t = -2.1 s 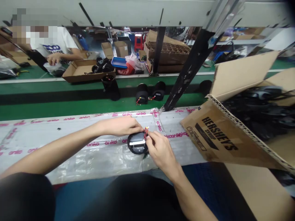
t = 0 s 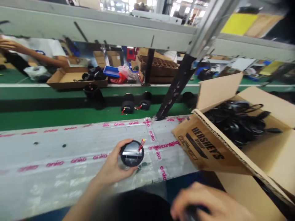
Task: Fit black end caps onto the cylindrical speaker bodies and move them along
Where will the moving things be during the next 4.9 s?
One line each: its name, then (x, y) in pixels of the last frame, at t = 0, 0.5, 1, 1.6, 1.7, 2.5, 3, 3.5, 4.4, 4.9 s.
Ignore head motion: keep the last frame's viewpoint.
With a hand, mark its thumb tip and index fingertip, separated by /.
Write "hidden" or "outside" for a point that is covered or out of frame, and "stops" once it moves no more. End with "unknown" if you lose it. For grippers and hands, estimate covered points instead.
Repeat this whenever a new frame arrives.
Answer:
black cylindrical speaker body: (131, 155) (130, 149) (130, 150) (127, 150) (127, 150) (125, 151) (123, 154) (124, 154) (119, 152) (125, 153)
black end cap with strap: hidden (146, 162) (151, 145) (145, 146) (144, 148) (141, 149) (141, 152) (141, 152) (126, 151) (125, 150)
left hand: (134, 164)/(131, 142) (144, 147)/(141, 144) (142, 146)/(142, 146) (143, 146)/(143, 145) (144, 146)/(143, 146) (143, 148)/(144, 146) (143, 150)/(144, 150) (143, 150)/(144, 152) (132, 148)/(135, 145) (127, 147)/(132, 141)

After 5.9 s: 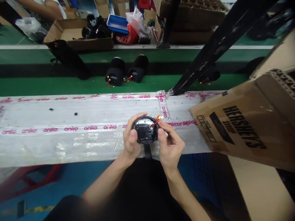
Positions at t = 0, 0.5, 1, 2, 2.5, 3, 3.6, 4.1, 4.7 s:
black cylindrical speaker body: (146, 131) (144, 130) (137, 133) (133, 108) (147, 56) (136, 59) stops
black end cap with strap: (146, 130) (142, 128) (128, 132) (135, 102) (148, 43) (135, 42) stops
black cylindrical speaker body: (115, 72) (115, 72) (115, 72) (100, 67) (85, 104) (87, 108) stops
black cylindrical speaker body: (138, 69) (138, 69) (138, 69) (138, 69) (138, 69) (115, 59) (133, 123) (146, 126) (144, 113)
left hand: (134, 129)/(144, 116) (135, 116)/(150, 114) (136, 117)/(150, 117) (111, 70)/(98, 62) (89, 113)/(82, 97) (129, 69)/(114, 62) (132, 136)/(144, 105) (148, 137)/(138, 111) (146, 118)/(139, 98)
right hand: (158, 129)/(157, 123) (160, 128)/(159, 123) (165, 134)/(161, 122) (139, 121)/(144, 105) (145, 58)/(148, 57) (136, 96)/(136, 91) (135, 141)/(132, 105) (151, 137)/(154, 111) (148, 117)/(151, 101)

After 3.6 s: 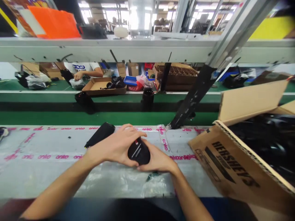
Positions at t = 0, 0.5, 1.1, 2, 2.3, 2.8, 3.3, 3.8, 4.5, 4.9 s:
black cylindrical speaker body: (139, 152) (148, 158) (149, 146) (152, 161) (153, 157) (152, 156) (154, 154) (150, 156) (149, 158) (143, 160)
left hand: (137, 165)/(147, 138) (150, 168)/(142, 142) (148, 149)/(143, 132) (149, 167)/(145, 146) (149, 161)/(145, 146) (149, 172)/(145, 159) (149, 169)/(151, 158) (142, 170)/(144, 177) (161, 195)/(157, 190) outside
right hand: (138, 171)/(138, 136) (153, 167)/(155, 143) (150, 148)/(153, 134) (152, 167)/(156, 145) (156, 170)/(161, 148) (155, 169)/(153, 170) (158, 167)/(156, 170) (159, 167)/(155, 169) (159, 164)/(155, 165) (182, 186)/(136, 207)

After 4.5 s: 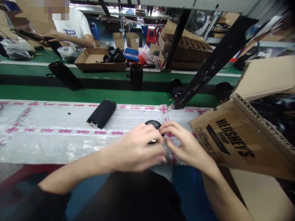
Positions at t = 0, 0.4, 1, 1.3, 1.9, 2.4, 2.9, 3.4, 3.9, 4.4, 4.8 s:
left hand: (167, 160)/(163, 157) (193, 205)/(195, 219) (157, 125)/(160, 122) (156, 126)/(160, 122) (151, 121)/(145, 126) (152, 120)/(153, 126) (153, 121)/(151, 125) (158, 123)/(155, 126) (143, 125)/(146, 125) (145, 135)/(148, 138) (146, 139)/(148, 140)
right hand: (164, 136)/(160, 137) (192, 152)/(145, 169) (156, 117)/(160, 126) (157, 123)/(161, 127) (162, 123)/(163, 126) (160, 122)/(162, 128) (164, 128)/(168, 140) (161, 131)/(159, 132) (162, 126)/(160, 131) (159, 148)/(177, 125) (146, 144)/(148, 142)

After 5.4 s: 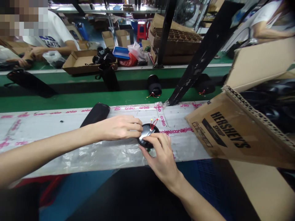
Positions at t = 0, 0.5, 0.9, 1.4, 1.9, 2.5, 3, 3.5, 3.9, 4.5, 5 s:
black cylindrical speaker body: (148, 136) (148, 136) (148, 138) (147, 136) (149, 134) (151, 137) (150, 137) (137, 129) (142, 127) stops
black end cap with strap: hidden hidden hidden hidden hidden hidden (192, 195) (166, 136) (168, 125) (163, 125) (161, 126)
left hand: (140, 134)/(141, 139) (141, 133)/(143, 133) (152, 125)/(147, 132) (148, 122)/(148, 127) (147, 126)/(150, 122) (150, 149)/(154, 124) (153, 155)/(152, 123) (143, 134)/(142, 123) (150, 124)/(149, 124) (151, 123)/(151, 124) (149, 122)/(151, 122)
right hand: (142, 144)/(143, 141) (145, 146)/(144, 145) (157, 129)/(151, 128) (157, 135)/(156, 127) (264, 114)/(255, 96) (266, 101)/(254, 104) (188, 173)/(189, 177) (160, 136)/(164, 126) (173, 129)/(164, 116) (159, 137)/(165, 113) (158, 138)/(163, 112)

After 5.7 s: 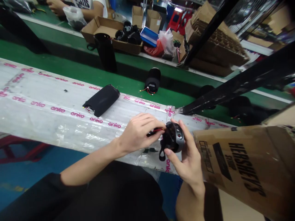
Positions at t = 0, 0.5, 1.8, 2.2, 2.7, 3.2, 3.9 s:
black cylindrical speaker body: (153, 133) (148, 131) (146, 135) (146, 134) (146, 134) (144, 124) hidden
black end cap with strap: (174, 138) (166, 138) (148, 133) (147, 132) (147, 132) (146, 122) hidden
black cylindrical speaker body: (153, 80) (153, 80) (153, 80) (153, 80) (153, 80) (141, 75) (133, 95)
left hand: (162, 131)/(165, 129) (156, 129)/(158, 128) (139, 125)/(143, 123) (138, 126)/(141, 124) (138, 125)/(151, 121) (151, 75)/(138, 68) (134, 113)/(152, 76)
right hand: (165, 148)/(181, 122) (156, 151)/(171, 121) (156, 138)/(163, 130) (157, 137)/(157, 132) (159, 144)/(160, 130) (143, 134)/(150, 118) unknown

